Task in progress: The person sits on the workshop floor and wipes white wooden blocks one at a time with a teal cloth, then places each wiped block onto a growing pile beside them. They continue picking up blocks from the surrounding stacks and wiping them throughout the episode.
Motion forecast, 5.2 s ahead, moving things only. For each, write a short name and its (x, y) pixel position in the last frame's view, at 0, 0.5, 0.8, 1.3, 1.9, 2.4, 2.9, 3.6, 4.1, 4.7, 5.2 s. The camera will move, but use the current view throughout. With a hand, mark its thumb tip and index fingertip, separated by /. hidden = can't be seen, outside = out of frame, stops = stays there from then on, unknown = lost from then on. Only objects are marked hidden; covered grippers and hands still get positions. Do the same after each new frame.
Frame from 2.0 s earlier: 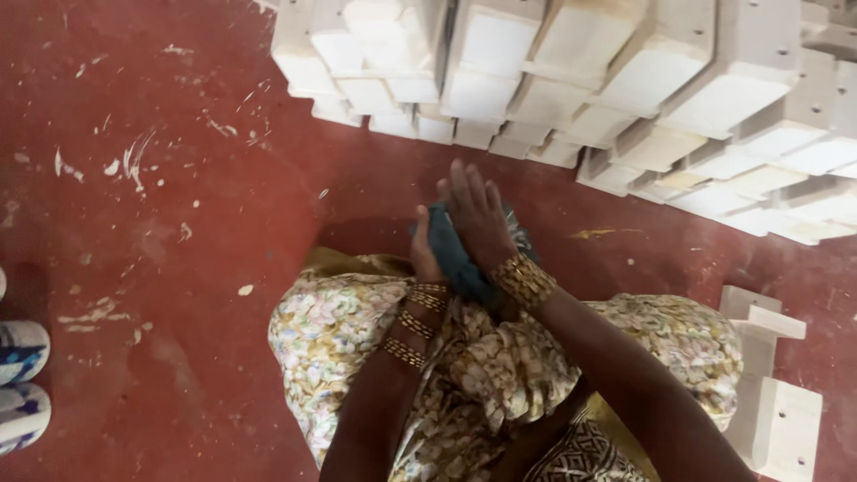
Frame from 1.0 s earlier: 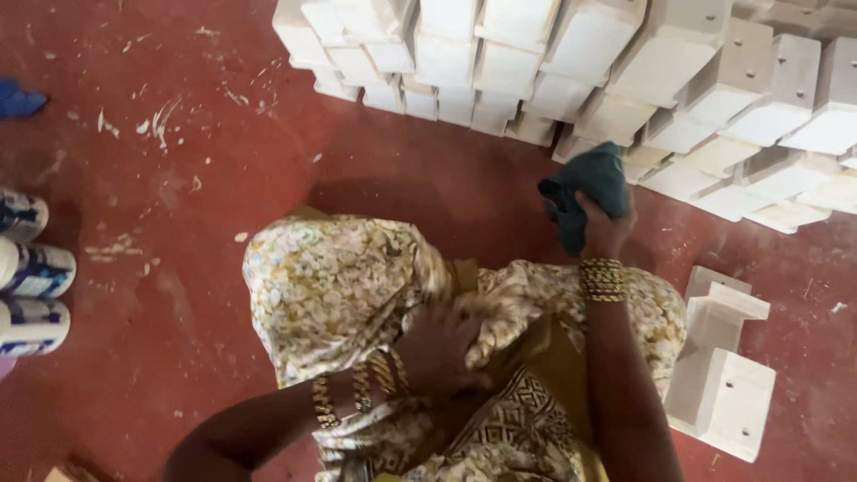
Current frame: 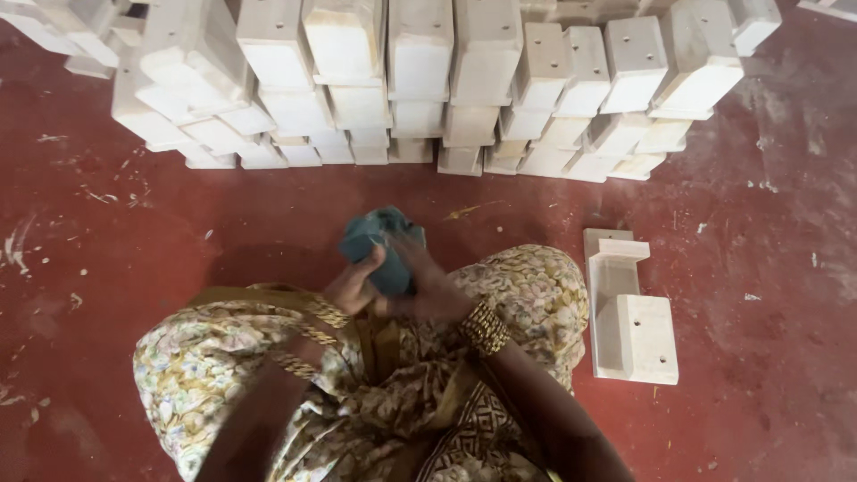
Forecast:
teal cloth: (382, 249) (383, 256) (385, 257) (318, 218) (108, 267) (168, 236) (374, 228) (386, 234) (391, 233) (395, 238) (405, 241)
white wooden block with two holes: (629, 309) (631, 307) (631, 305) (628, 204) (240, 237) (198, 231) (205, 221) (158, 231) (146, 146) (149, 133) (146, 115)
left hand: (377, 251)/(395, 241) (367, 232)/(375, 229) (374, 235)/(378, 231) (293, 200)/(304, 189) (59, 281)/(77, 265) (124, 239)/(153, 219) (277, 215)/(194, 226) (203, 256)/(105, 251) (178, 177)/(99, 143) (96, 157)/(100, 175) (101, 126)/(108, 134)
right hand: (393, 289)/(400, 232) (615, 347)/(689, 312) (624, 341)/(696, 314) (643, 203)/(707, 131) (302, 275)/(287, 197) (222, 194)/(234, 165) (362, 250)/(356, 208) (367, 251)/(370, 214) (378, 252)/(381, 215) (383, 260)/(384, 220) (390, 260)/(395, 223)

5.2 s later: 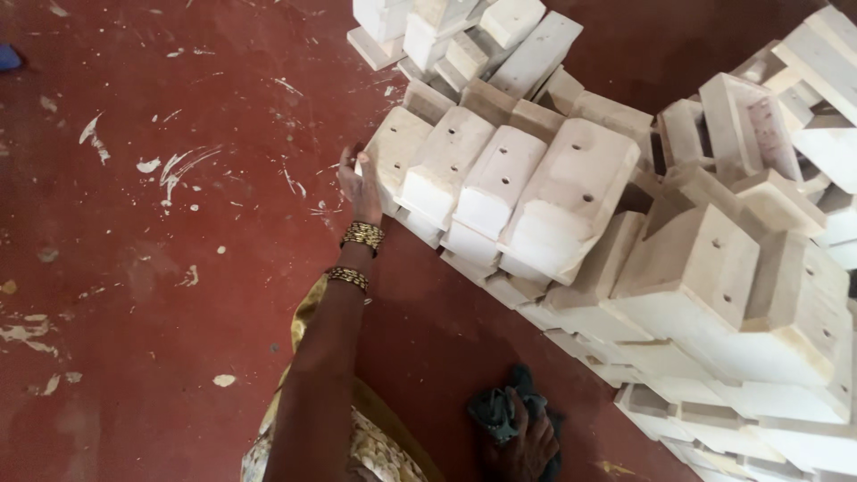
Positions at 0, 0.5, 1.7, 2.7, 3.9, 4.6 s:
teal cloth: (514, 418) (515, 422) (514, 424) (378, 306) (336, 295) (301, 284)
left hand: (362, 135)/(346, 128) (423, 159)/(380, 141) (488, 344)/(487, 321) (360, 280)/(366, 261) (326, 282)/(341, 260) (283, 293)/(305, 267)
right hand: (484, 423)/(516, 391) (473, 406)/(506, 377) (521, 406)/(527, 360) (534, 167)/(554, 134) (498, 165)/(489, 119) (434, 142)/(455, 119)

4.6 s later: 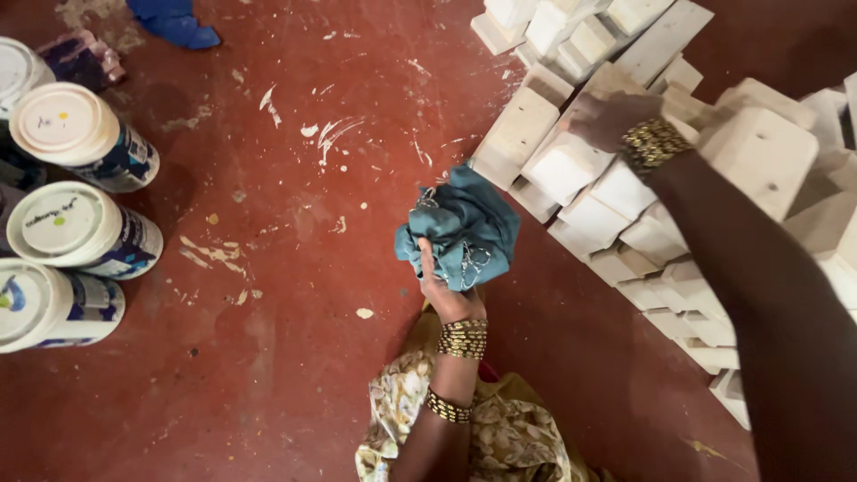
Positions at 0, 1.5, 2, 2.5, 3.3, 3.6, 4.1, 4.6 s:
teal cloth: (459, 232) (631, 355) (622, 387) (597, 310) (592, 397) stops
large white wooden block: (757, 161) (757, 161) (757, 161) (757, 161) (757, 161) (757, 161) (775, 175) (720, 167)
left hand: (421, 245)/(435, 226) (557, 292)/(589, 312) (586, 326)/(597, 322) (543, 262)/(542, 256) (603, 339)/(593, 304) (644, 266)/(605, 214) (725, 204)/(673, 116) (682, 203)/(619, 128)
right hand: (561, 122)/(578, 102) (646, 379)/(583, 355) (674, 396)/(676, 375) (761, 321)/(826, 296) (645, 403)/(667, 392) (646, 391)/(662, 376) (625, 383)/(631, 366) (626, 389)/(631, 373)

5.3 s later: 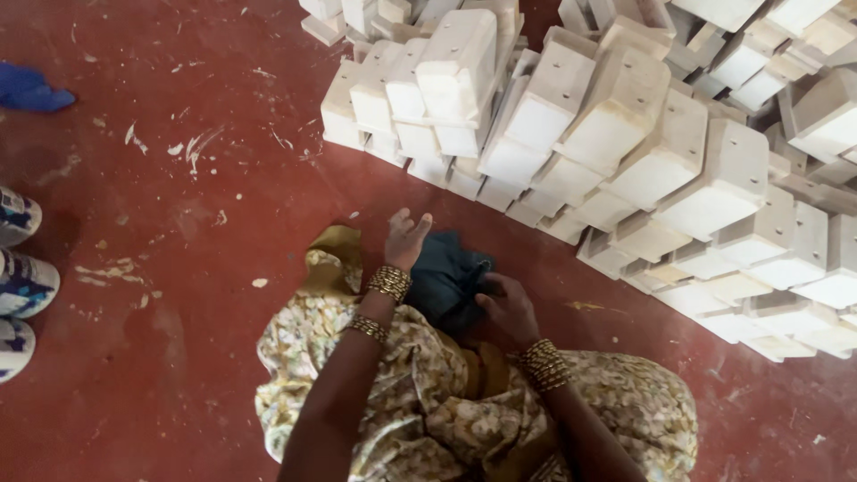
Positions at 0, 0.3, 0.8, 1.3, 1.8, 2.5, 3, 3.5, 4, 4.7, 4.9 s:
teal cloth: (449, 281) (449, 281) (449, 281) (449, 281) (449, 275) (609, 310) (566, 277) (676, 346) (465, 239) (349, 168) (349, 172)
white wooden block with two holes: (552, 94) (552, 94) (536, 71) (523, 67) (521, 73) (521, 73) (521, 73) (521, 73) (521, 73) (530, 70) (552, 69)
left hand: (435, 206)/(409, 194) (443, 199)/(421, 188) (458, 198)/(446, 190) (459, 201)/(454, 195) (401, 181)/(396, 177) (433, 229)/(436, 215) (537, 270)/(517, 244) (572, 318)/(558, 289) (455, 221)/(466, 216) (323, 166)/(341, 158) (332, 167)/(346, 161)
right hand: (482, 287)/(491, 265) (504, 185)/(550, 125) (539, 138)/(546, 50) (498, 129)/(523, 50) (419, 292)/(423, 234) (533, 315)/(574, 267) (526, 299)/(520, 263) (648, 339)/(634, 316) (459, 251)/(466, 211) (504, 81)/(541, 40) (530, 83)/(553, 34)

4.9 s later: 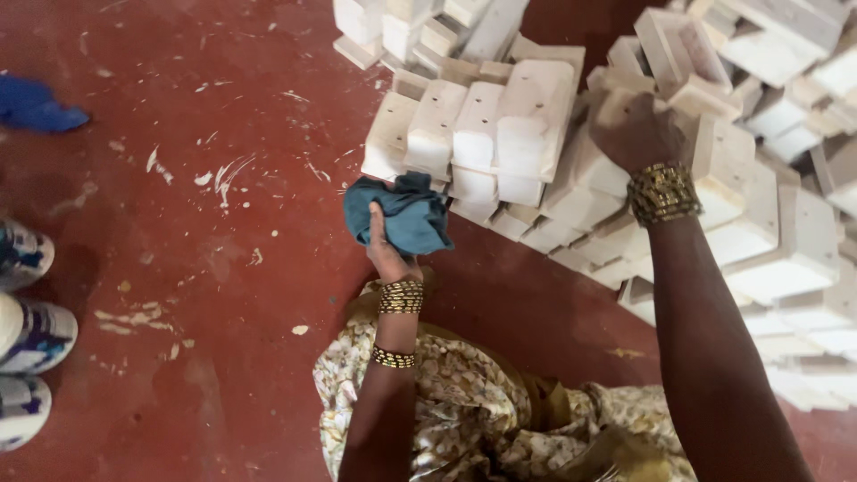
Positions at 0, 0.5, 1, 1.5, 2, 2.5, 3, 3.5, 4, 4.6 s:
teal cloth: (398, 214) (451, 229) (549, 302) (526, 267) (522, 249) (522, 256) (525, 255) (530, 265) (492, 237) (472, 231)
large white wooden block: (538, 111) (538, 111) (538, 111) (543, 87) (571, 119) (367, 173) (366, 187) (358, 217) (361, 226) (361, 226)
white wooden block with two holes: (616, 123) (586, 126) (323, 249) (326, 257) stops
left hand: (378, 207)/(387, 197) (439, 215)/(434, 209) (539, 261)/(531, 262) (513, 240)/(501, 238) (503, 227)/(497, 222) (506, 244)/(497, 239) (510, 243)/(500, 239) (514, 253)/(502, 247) (482, 220)/(469, 213) (456, 214)/(442, 211)
right hand: (587, 131)/(614, 85) (556, 162)/(623, 98) (346, 281)/(332, 235) (489, 121)/(546, 48) (591, 148)/(639, 123) (404, 193)/(424, 157) (386, 216)/(392, 165) (391, 270)/(382, 214) (565, 149)/(619, 115) (511, 199)/(516, 109)

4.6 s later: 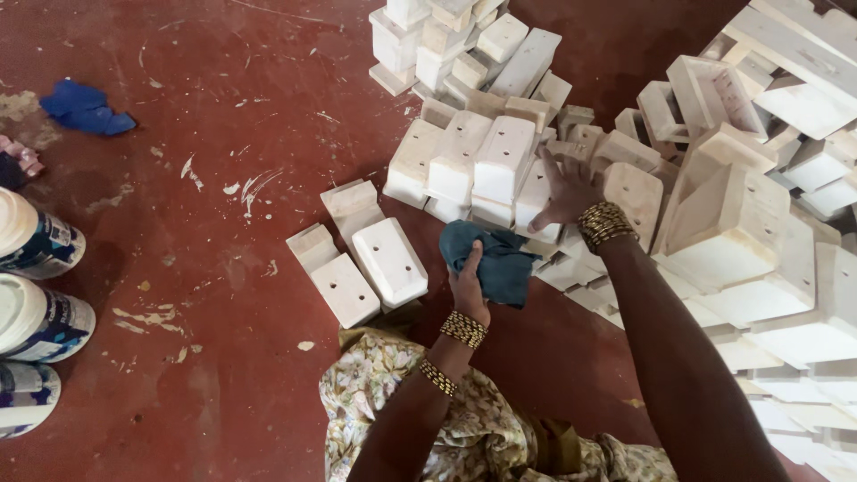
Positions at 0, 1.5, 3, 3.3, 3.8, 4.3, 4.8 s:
teal cloth: (489, 261) (491, 262) (466, 264) (455, 258) (454, 253) (470, 255) (559, 337)
small white wooden block: (541, 195) (514, 341) stops
large cream wooden block: (627, 205) (607, 208) (617, 364) (643, 393) (666, 402) stops
small cream wooden block: hidden (551, 220) (551, 220) (551, 220) (551, 220) (555, 219) (616, 409)
left hand: (474, 244)/(460, 239) (483, 244)/(479, 232) (462, 245)/(448, 235) (450, 241)/(447, 236) (442, 235)/(450, 234) (457, 237)/(457, 235) (557, 314)/(561, 320)
right hand: (530, 232)/(541, 144) (577, 178)/(649, 141) (611, 405)/(623, 372) (645, 426)/(645, 392) (552, 300)/(559, 258) (531, 255)/(537, 195) (585, 447)/(632, 387)

